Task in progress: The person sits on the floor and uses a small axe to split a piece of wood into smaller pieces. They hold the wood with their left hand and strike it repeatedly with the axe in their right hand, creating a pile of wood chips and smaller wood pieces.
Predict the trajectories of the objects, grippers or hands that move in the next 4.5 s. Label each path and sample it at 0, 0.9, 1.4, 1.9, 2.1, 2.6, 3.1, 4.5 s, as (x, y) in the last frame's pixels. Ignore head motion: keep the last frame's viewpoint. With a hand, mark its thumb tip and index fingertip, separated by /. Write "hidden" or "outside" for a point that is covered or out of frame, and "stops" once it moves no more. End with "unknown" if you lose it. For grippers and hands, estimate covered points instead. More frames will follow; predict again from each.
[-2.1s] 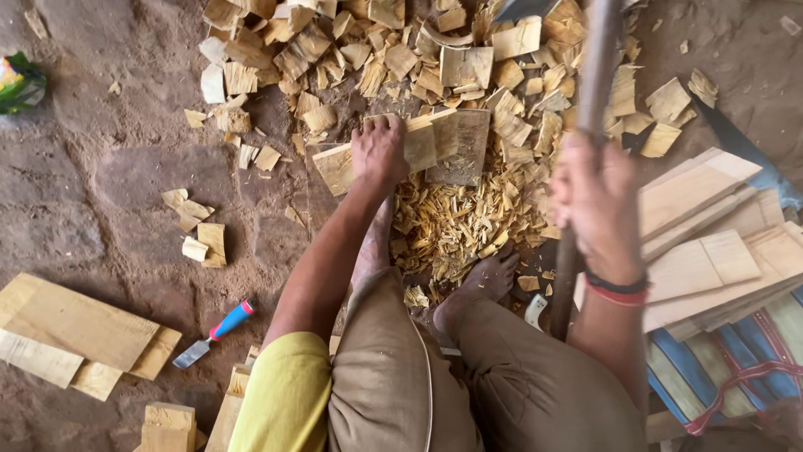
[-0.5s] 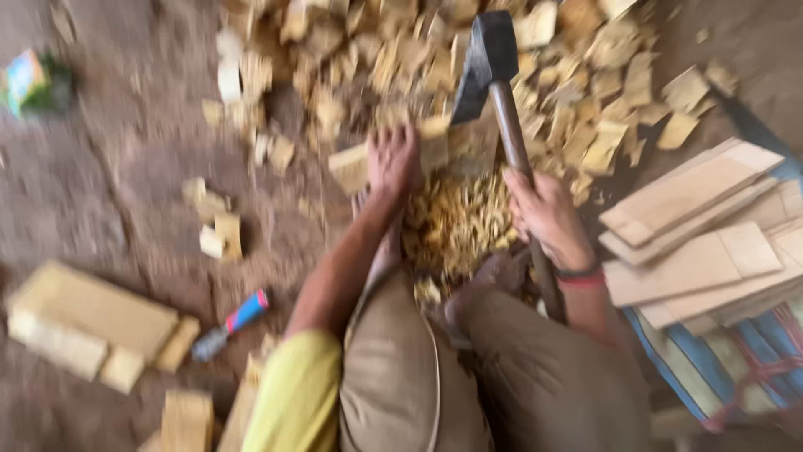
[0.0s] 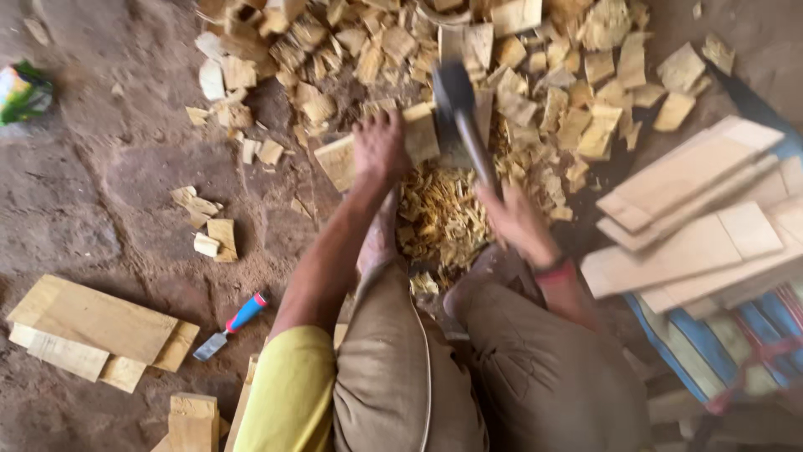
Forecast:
small axe with dark metal head and wooden handle: (477, 153) (538, 98) (501, 146) (480, 137) (499, 113) (486, 161) (493, 119) (482, 139)
right hand: (484, 177)/(488, 198) (531, 142)/(530, 160) (502, 184)/(500, 201) (482, 168)/(484, 184) (505, 163)/(503, 176) (486, 189)/(490, 207) (493, 161)/(493, 177) (479, 172)/(483, 186)

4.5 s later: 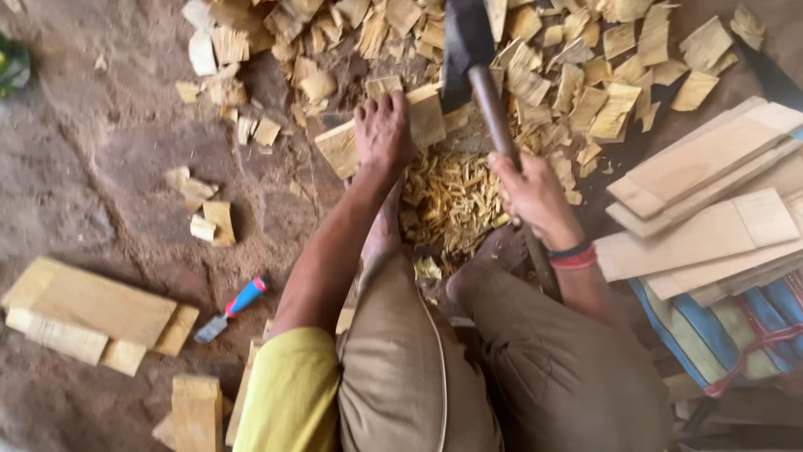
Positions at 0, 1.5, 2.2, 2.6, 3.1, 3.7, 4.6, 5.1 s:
small axe with dark metal head and wooden handle: (494, 119) (511, 136) (500, 142) (497, 143) (496, 137) (503, 130) (492, 137) (486, 168)
short notched wooden plank: (388, 131) (390, 120) (388, 117) (398, 91) (348, 117) (381, 116) (357, 107) (367, 138)
left hand: (388, 135)/(396, 99) (397, 137)/(400, 77) (418, 130)/(426, 59) (399, 94)/(384, 82) (360, 138)/(329, 127) (399, 147)/(362, 103) (376, 129)/(341, 96) (362, 152)/(346, 123)
right hand: (490, 155)/(493, 170) (509, 182)/(508, 195) (498, 183)/(502, 198) (495, 186)/(497, 203) (495, 181)/(494, 195) (503, 176)/(504, 190) (494, 186)/(494, 201) (485, 211)/(487, 228)

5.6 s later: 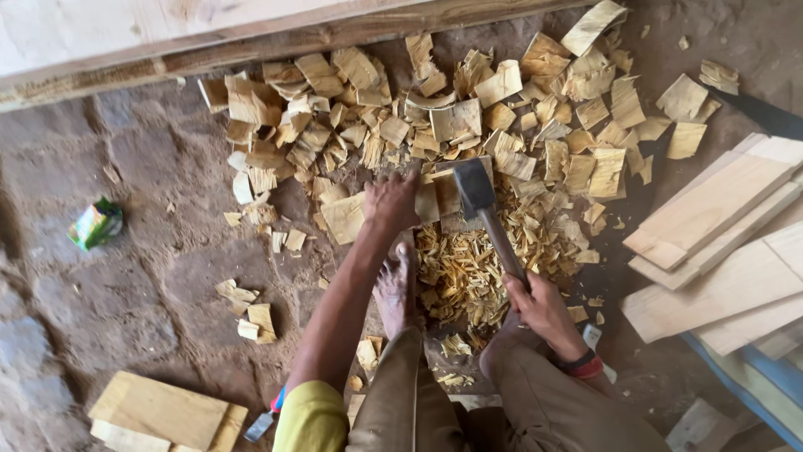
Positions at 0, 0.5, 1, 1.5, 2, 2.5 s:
small axe with dark metal head and wooden handle: (497, 236) (513, 188) (521, 171) (514, 190) (508, 185) (488, 211)
short notched wooden plank: (394, 206) (397, 220) (399, 220) (401, 218) (400, 216) (400, 223)
left hand: (417, 225)/(419, 169) (420, 226)/(411, 192) (419, 228)/(415, 192) (415, 223)/(419, 185) (414, 225)/(415, 182) (412, 215)/(414, 173)
right hand: (509, 279)/(504, 286) (525, 248)/(521, 260) (529, 238)/(530, 251) (529, 251)/(527, 261) (525, 239)/(524, 251) (501, 251)/(504, 265)

